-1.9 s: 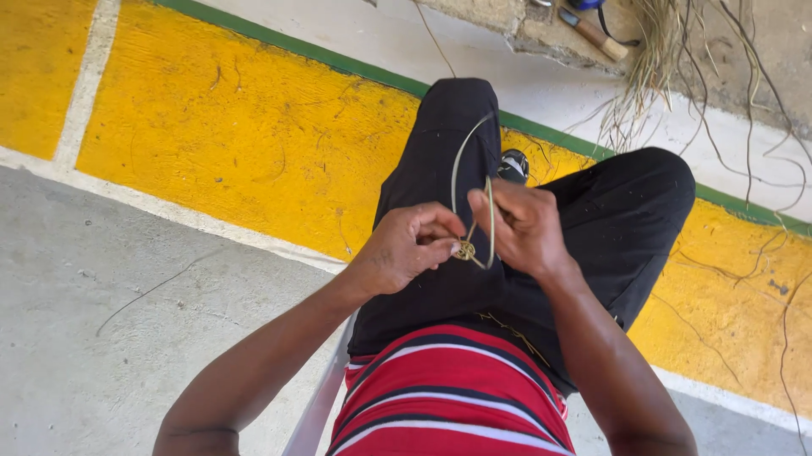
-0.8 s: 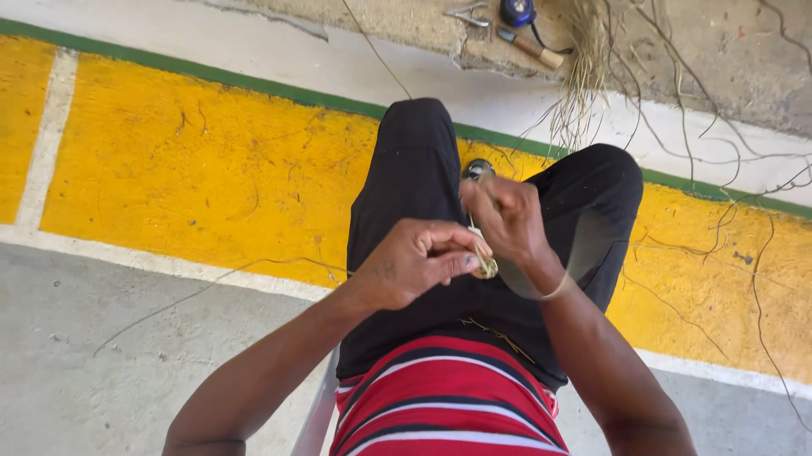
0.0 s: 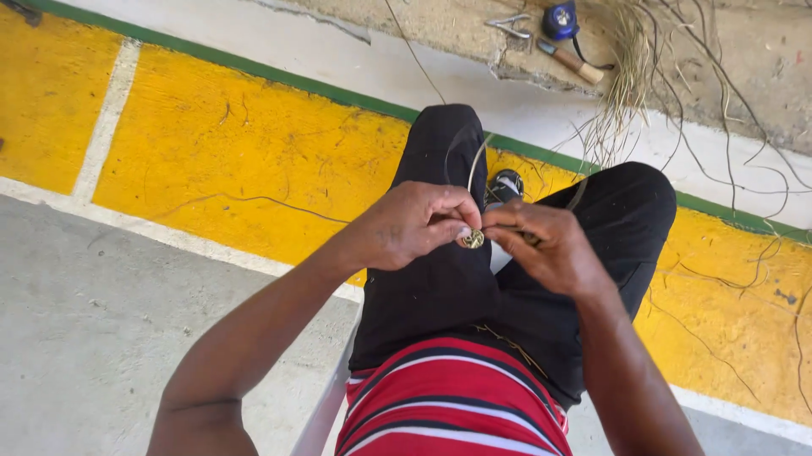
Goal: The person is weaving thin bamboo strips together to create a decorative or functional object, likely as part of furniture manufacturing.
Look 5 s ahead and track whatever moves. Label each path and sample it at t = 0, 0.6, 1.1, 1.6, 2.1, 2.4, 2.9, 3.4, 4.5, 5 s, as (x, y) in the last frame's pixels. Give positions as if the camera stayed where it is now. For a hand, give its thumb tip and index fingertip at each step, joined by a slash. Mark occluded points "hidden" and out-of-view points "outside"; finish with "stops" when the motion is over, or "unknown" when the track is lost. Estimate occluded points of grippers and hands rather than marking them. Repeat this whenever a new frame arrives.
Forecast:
small woven bamboo knot with long strip ends: (472, 238) (462, 240) (458, 220) (438, 214) (441, 220) (443, 221) (444, 214) (448, 225) (464, 231) (464, 231)
blue-handled knife: hidden hidden (490, 269) (477, 233) (467, 248) (465, 253) (471, 255) (476, 251) (511, 214) (676, 147)
left hand: (465, 232)/(474, 229) (457, 231)/(462, 229) (436, 205)/(421, 194) (439, 225)/(437, 215) (443, 232)/(439, 216) (442, 235)/(441, 214) (444, 226)/(444, 209) (446, 236)/(447, 220) (461, 241)/(461, 232) (462, 236)/(462, 239)
right hand: (493, 236)/(487, 223) (479, 239)/(474, 226) (469, 226)/(462, 219) (461, 233)/(470, 227) (457, 256)/(455, 228) (459, 257)/(459, 234) (472, 240)/(456, 225) (465, 259)/(462, 231) (485, 212)/(487, 203) (706, 94)/(693, 104)

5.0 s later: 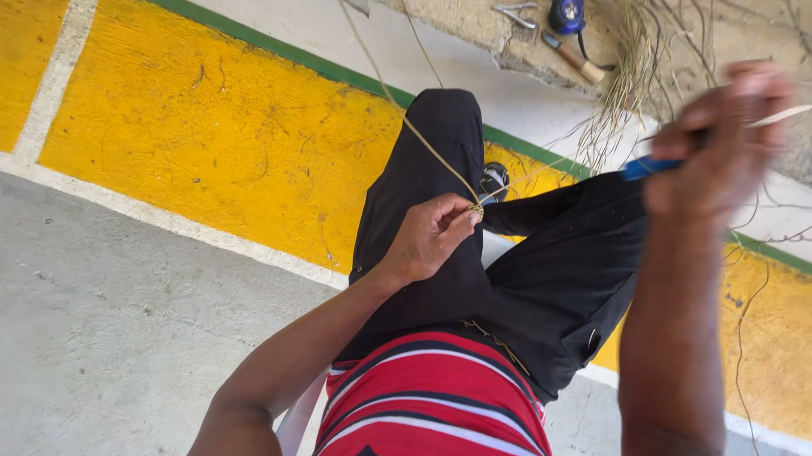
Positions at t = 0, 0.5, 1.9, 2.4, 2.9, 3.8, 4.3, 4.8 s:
small woven bamboo knot with long strip ends: (477, 212) (466, 196) (458, 198) (471, 203) (494, 188) (511, 204) (510, 203) (521, 225)
left hand: (476, 217)/(474, 220) (466, 203)/(465, 207) (464, 206)/(464, 208) (469, 212)/(470, 208) (488, 190)/(494, 199) (512, 212)/(511, 213) (510, 216)/(511, 212) (514, 224)/(520, 234)

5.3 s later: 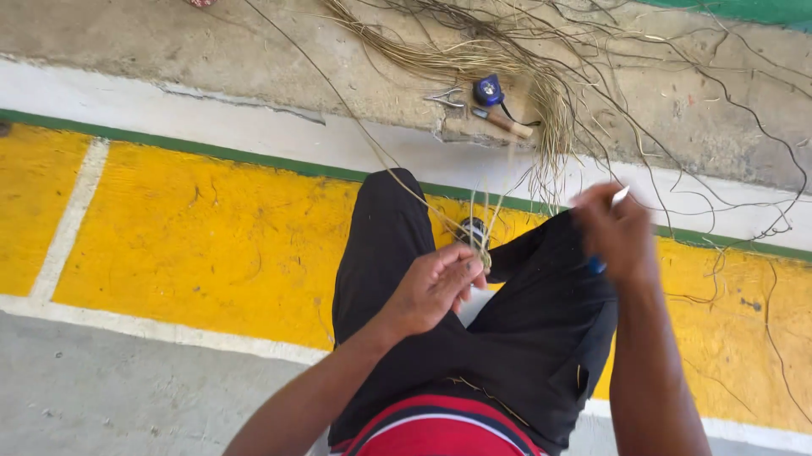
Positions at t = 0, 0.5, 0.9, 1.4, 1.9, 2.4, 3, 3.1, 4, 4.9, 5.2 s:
small woven bamboo knot with long strip ends: (483, 260) (476, 254) (472, 246) (467, 240) (460, 258) (452, 268) (448, 274) (445, 266) (464, 258) (447, 261) (443, 266)
blue-handled knife: (605, 234) (545, 267) (493, 295) (476, 301) (468, 280) (460, 260) (459, 263) (460, 262) hidden hidden (507, 276)
left hand: (477, 262)/(482, 270) (467, 245)/(466, 230) (468, 236)/(467, 232) (455, 234)/(461, 228) (451, 256)/(455, 248) (442, 266)/(447, 260) (439, 269)/(443, 265) (438, 264)/(440, 259) (449, 262)/(460, 252) (433, 251)/(443, 241) (435, 258)/(444, 254)
right hand: (581, 194)/(585, 199) (478, 268)/(477, 267) (473, 258)/(466, 258) (469, 249)/(460, 251) (479, 241)/(475, 249) (457, 238)/(459, 241) (442, 233)/(457, 243) (441, 240)/(452, 245) (460, 226)/(458, 241) (507, 98)/(515, 85) (488, 235)/(504, 211)

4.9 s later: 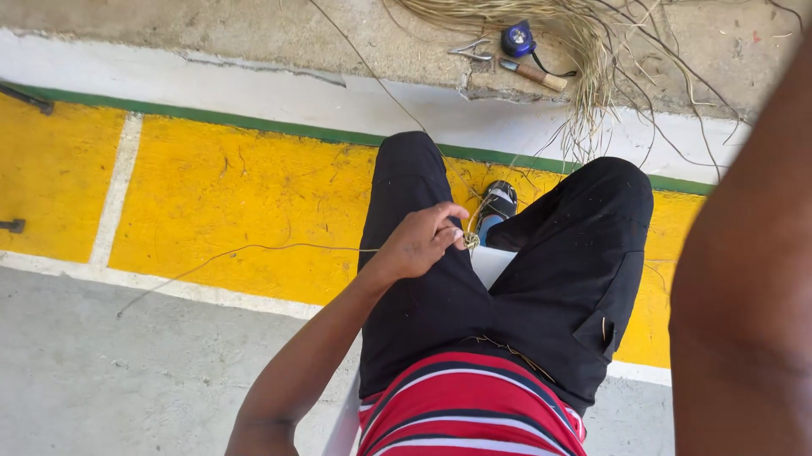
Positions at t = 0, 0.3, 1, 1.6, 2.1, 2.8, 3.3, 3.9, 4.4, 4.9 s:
small woven bamboo knot with long strip ends: (469, 239) (466, 244) (471, 253) (470, 252) (468, 251) (478, 243) (478, 235) (446, 219) (458, 217) (466, 212)
blue-handled knife: hidden (532, 251) (526, 262) hidden hidden hidden (500, 263) (531, 186) (485, 270) (476, 274)
left hand: (455, 231)/(465, 220) (457, 237)/(467, 233) (462, 246)/(470, 241) (462, 247)/(471, 238) (461, 247)/(469, 238) (463, 237)/(476, 229) (458, 226)/(473, 217) (430, 217)/(449, 207) (444, 205)/(447, 191) (443, 210)/(447, 203)
right hand: (531, 66)/(540, 53) (511, 210)/(529, 186) (502, 226)/(504, 215) (484, 251)/(484, 239) (483, 251)/(482, 241) (491, 246)/(485, 231) (483, 230)/(472, 221) (500, 193)/(498, 192) (466, 225)/(461, 227) (474, 220)/(464, 222)

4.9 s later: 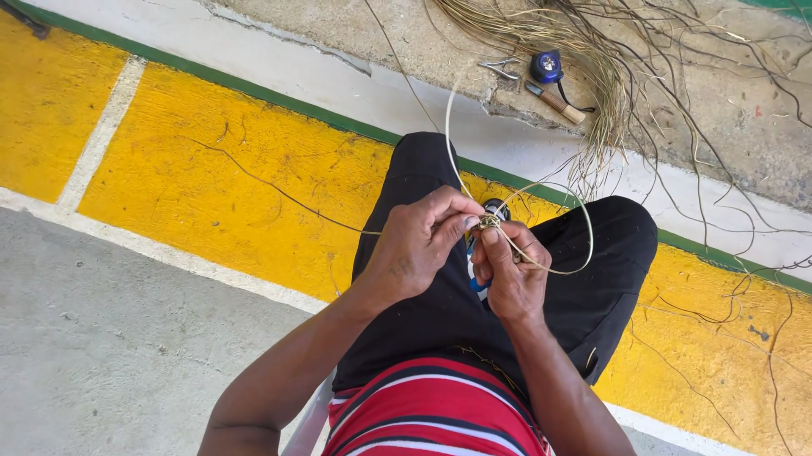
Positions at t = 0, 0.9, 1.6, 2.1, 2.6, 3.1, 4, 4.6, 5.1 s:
small woven bamboo knot with long strip ends: (488, 222) (479, 245) (486, 259) (512, 310) (515, 305) (475, 253) (472, 222) (477, 236) (464, 232)
blue-handled knife: (482, 285) (484, 284) hidden hidden hidden hidden (550, 236) (702, 129) (650, 168)
left hand: (470, 215)/(475, 209) (468, 245)/(474, 236) (476, 263)/(483, 259) (500, 299)/(516, 294) (504, 296)/(520, 292) (473, 251)/(485, 243) (476, 234)/(480, 228) (479, 245)/(477, 249) (464, 236)/(472, 244)
right hand: (491, 232)/(480, 231) (481, 257)/(476, 256) (480, 265)/(496, 260) (487, 176)/(497, 193) (496, 200)/(508, 225) (503, 217)/(503, 239) (531, 217)/(530, 211) (725, 87)/(697, 95) (717, 210)/(696, 210)

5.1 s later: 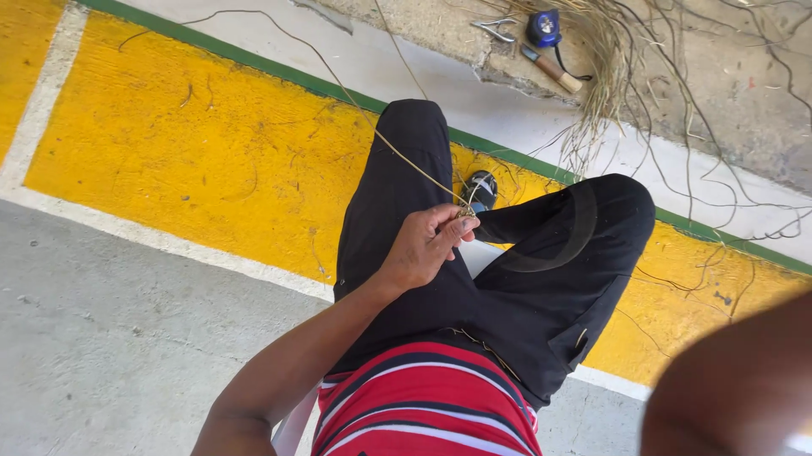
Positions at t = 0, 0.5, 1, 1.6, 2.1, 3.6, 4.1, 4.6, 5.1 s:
small woven bamboo knot with long strip ends: (467, 213) (471, 222) (463, 222) (472, 234) (473, 236) (468, 239) (466, 253) (473, 261) (482, 242)
blue-handled knife: (666, 156) (600, 201) (555, 230) (504, 264) hidden hidden hidden (564, 209) hidden
left hand: (470, 219)/(475, 226) (477, 232)/(478, 237) (470, 229)/(464, 243) (478, 243)/(470, 258) (480, 246)/(473, 260) (474, 250)/(474, 251) (464, 257)/(473, 260) (470, 266)/(479, 276) (473, 248)/(466, 248)
right hand: (729, 204)/(705, 203) (609, 152)/(599, 157) outside (496, 232)/(502, 223) (489, 239)/(492, 230) (475, 244)/(481, 234) (476, 249)/(468, 238) (534, 170)/(531, 169) (479, 256)/(479, 259)

